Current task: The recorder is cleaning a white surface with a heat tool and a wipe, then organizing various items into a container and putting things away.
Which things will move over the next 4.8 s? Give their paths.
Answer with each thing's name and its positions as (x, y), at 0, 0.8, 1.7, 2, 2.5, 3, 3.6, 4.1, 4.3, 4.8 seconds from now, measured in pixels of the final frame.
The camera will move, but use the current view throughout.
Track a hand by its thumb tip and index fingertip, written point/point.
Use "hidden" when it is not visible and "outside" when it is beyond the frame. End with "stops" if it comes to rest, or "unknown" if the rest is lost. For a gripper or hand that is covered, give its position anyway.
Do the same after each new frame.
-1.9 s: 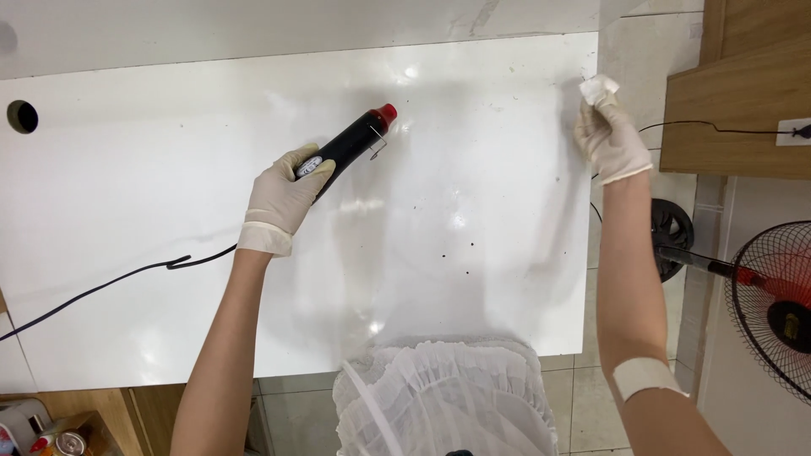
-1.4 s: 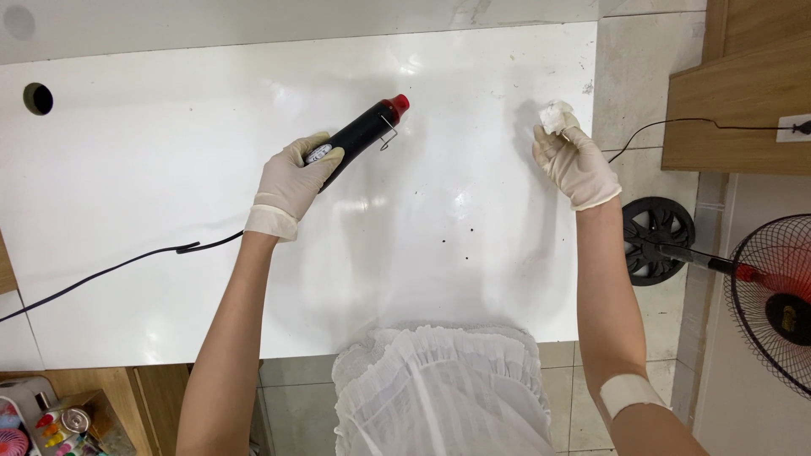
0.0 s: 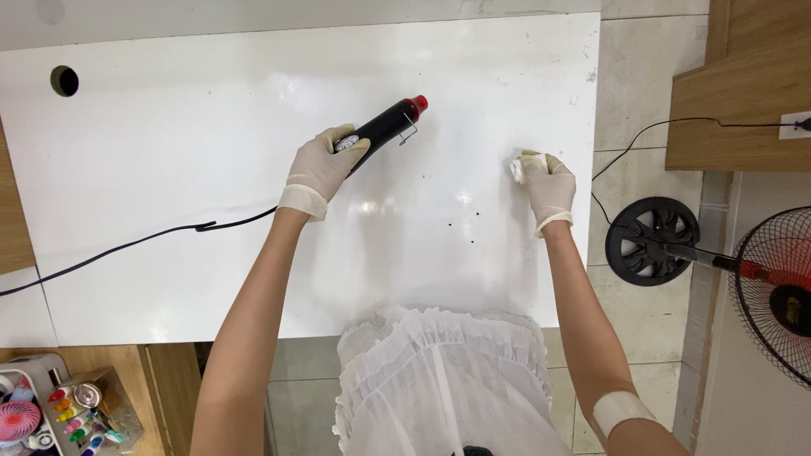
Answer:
black heat gun with red nozzle: (376, 133) (378, 127) (369, 126) (368, 128) (371, 126) (390, 135) (381, 146) (384, 151) stops
crumpled white wipe: (523, 167) hidden hidden hidden (423, 125) (462, 149) (461, 136) (445, 133) stops
left hand: (368, 144)/(352, 132) (366, 142)/(348, 129) (356, 142)/(341, 131) (354, 143)/(341, 132) (357, 140)/(343, 129) (375, 145)/(365, 136) (368, 157)/(354, 144) (368, 162)/(354, 150) stops
right hand: (518, 163)/(519, 158) (468, 151)/(455, 127) (457, 109)/(444, 88) (489, 99)/(474, 69) (459, 144)/(425, 121) (466, 175)/(452, 156) (467, 138)/(464, 122) (454, 133)/(445, 122) stops

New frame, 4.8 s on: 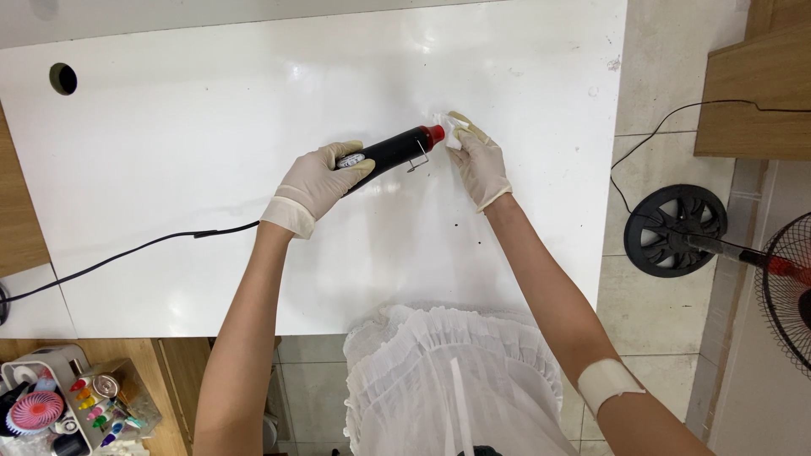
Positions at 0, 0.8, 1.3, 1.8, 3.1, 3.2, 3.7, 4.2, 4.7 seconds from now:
black heat gun with red nozzle: (389, 153) (374, 152) (373, 150) (370, 156) (360, 170) (362, 177) (375, 243) (362, 265) (363, 270)
crumpled white wipe: (451, 129) (531, 35) (503, 39) (491, 26) (458, 179) (457, 213) (455, 219) (431, 238) (434, 255)
left hand: (373, 166)/(357, 152) (357, 169)/(344, 155) (354, 168)/(342, 155) (351, 173)/(338, 157) (343, 187)/(329, 173) (345, 195)/(330, 179) (353, 256)/(345, 230) (340, 278)/(336, 249) (340, 284)/(336, 255)
right hand: (462, 131)/(451, 116) (538, 84)/(522, 47) (516, 74)/(499, 37) (508, 61)/(489, 25) (471, 201)/(446, 182) (476, 233)/(453, 215) (470, 223)/(461, 205) (445, 245)/(435, 227) (452, 256)/(439, 236)

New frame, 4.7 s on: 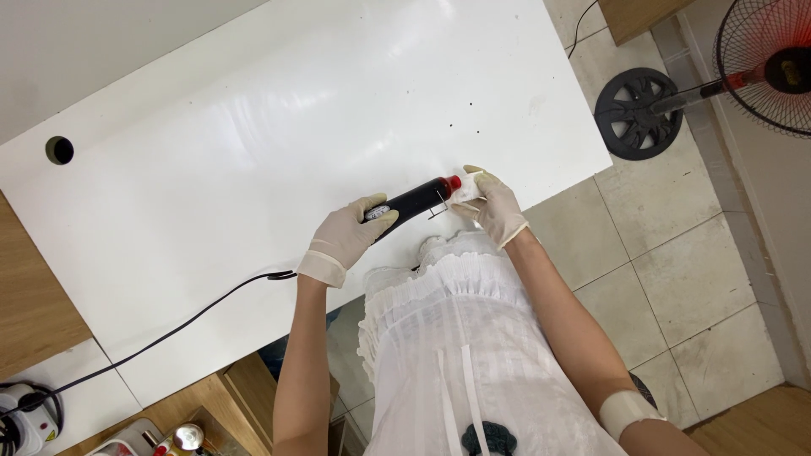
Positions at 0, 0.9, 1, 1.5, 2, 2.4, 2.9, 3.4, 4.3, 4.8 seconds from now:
black heat gun with red nozzle: (411, 203) (407, 208) (407, 207) (408, 207) (398, 192) (389, 198) stops
crumpled white wipe: (465, 186) (466, 193) (466, 192) (467, 194) (506, 112) (474, 116) (477, 174) (448, 145) (515, 135) (497, 137)
left hand: (396, 216)/(382, 204) (392, 220)/(380, 206) (392, 218)/(380, 206) (394, 218)/(382, 206) (382, 210)/(370, 196) (381, 222)/(367, 212) stops
right hand: (481, 178)/(463, 169) (461, 198)/(476, 183) (462, 197)/(469, 190) (477, 192)/(470, 177) (510, 116)/(509, 101) (493, 133)/(470, 116) (501, 171)/(469, 168) (465, 151)/(441, 148) (530, 138)/(514, 128) (515, 144)/(492, 142)

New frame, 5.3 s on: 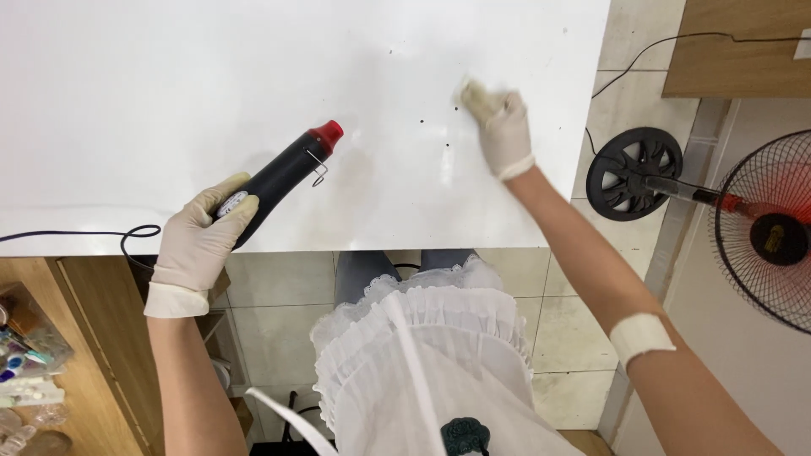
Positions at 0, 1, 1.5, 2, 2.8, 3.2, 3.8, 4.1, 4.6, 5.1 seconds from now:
black heat gun with red nozzle: (279, 177) (357, 279) (353, 278) (353, 281) (333, 236) (332, 223) (330, 217) (331, 219) (331, 219) (338, 231)
crumpled white wipe: (468, 90) (435, 245) (429, 254) (434, 251) (452, 178) (540, 174) (564, 181) (466, 163) (527, 179) (448, 183)
left hand: (254, 203)/(246, 182) (331, 292)/(327, 262) (330, 290)/(325, 261) (330, 294)/(325, 263) (304, 251)/(301, 232) (303, 240)/(303, 221) (301, 235)/(299, 211) (300, 239)/(297, 217) (301, 240)/(298, 216) (314, 249)/(308, 220)
right hand: (482, 111)/(460, 92) (443, 253)/(444, 242) (435, 261)/(435, 249) (441, 254)/(442, 243) (447, 190)/(450, 184) (533, 175)/(533, 169) (558, 194)/(566, 174) (467, 186)/(454, 163) (514, 186)/(536, 170) (462, 190)/(464, 174)

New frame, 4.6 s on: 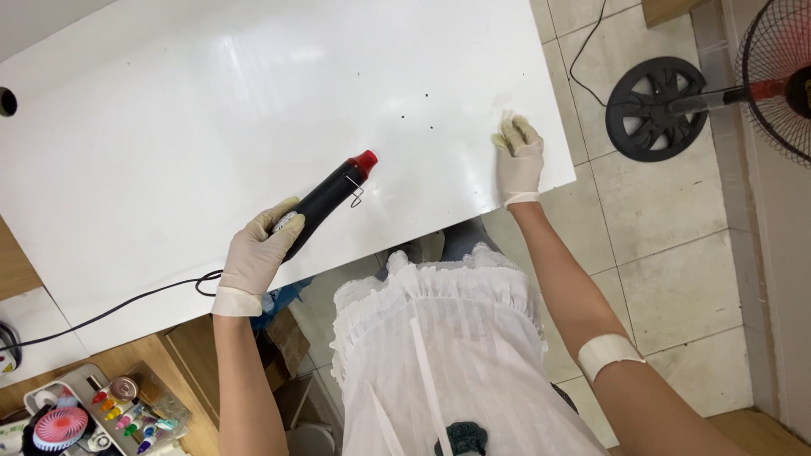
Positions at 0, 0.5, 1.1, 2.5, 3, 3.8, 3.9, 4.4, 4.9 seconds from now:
black heat gun with red nozzle: (324, 199) (333, 207) (328, 217) (314, 200) (307, 189) (308, 187) (308, 189) (323, 190) (310, 199)
crumpled white wipe: (508, 124) (433, 150) (416, 165) (439, 65) (447, 96) (426, 79) (439, 127) (409, 143) (399, 168)
left hand: (301, 220)/(297, 204) (314, 225)/(307, 207) (311, 236)/(301, 219) (298, 221)/(290, 213) (290, 212)/(283, 205) (293, 210)/(285, 204) (291, 213)/(284, 206) (303, 210)/(297, 197) (287, 215)/(287, 196)
right hand: (497, 135)/(514, 114) (446, 151)/(446, 137) (415, 167)/(410, 153) (459, 81)/(431, 64) (467, 112)/(440, 96) (445, 93)/(418, 81) (461, 135)/(432, 129) (421, 142)/(412, 129) (412, 169)/(403, 155)

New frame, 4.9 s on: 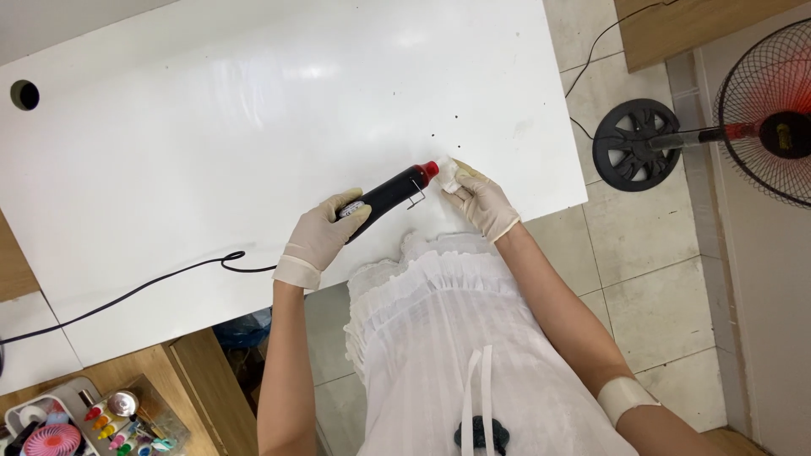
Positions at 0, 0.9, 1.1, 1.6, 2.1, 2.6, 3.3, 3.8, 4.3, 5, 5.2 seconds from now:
black heat gun with red nozzle: (385, 196) (389, 180) (378, 170) (374, 161) (372, 157) (362, 165) (351, 154) (362, 153) (370, 160) (370, 170) (370, 168)
crumpled white wipe: (447, 175) (491, 123) (521, 74) outside (490, 3) (490, 31) (492, 17) (494, 6) (431, 94) (425, 134) (424, 138)
left hand: (368, 211)/(358, 195) (374, 197)/(360, 183) (362, 186)/(348, 181) (364, 176)/(351, 172) (361, 175)/(348, 172) (350, 183)/(338, 180) (342, 174)/(327, 169) (351, 170)/(337, 167) (358, 178)/(342, 170) (357, 187)/(342, 177) (356, 184)/(343, 175)
right hand: (461, 174)/(449, 163) (496, 125)/(490, 110) (529, 90)/(518, 71) (510, 29)/(492, 3) (513, 22)/(483, 3) (504, 44)/(486, 32) outside (497, 11)/outside (444, 92)/(442, 89) (428, 129)/(428, 127) (429, 133)/(423, 128)

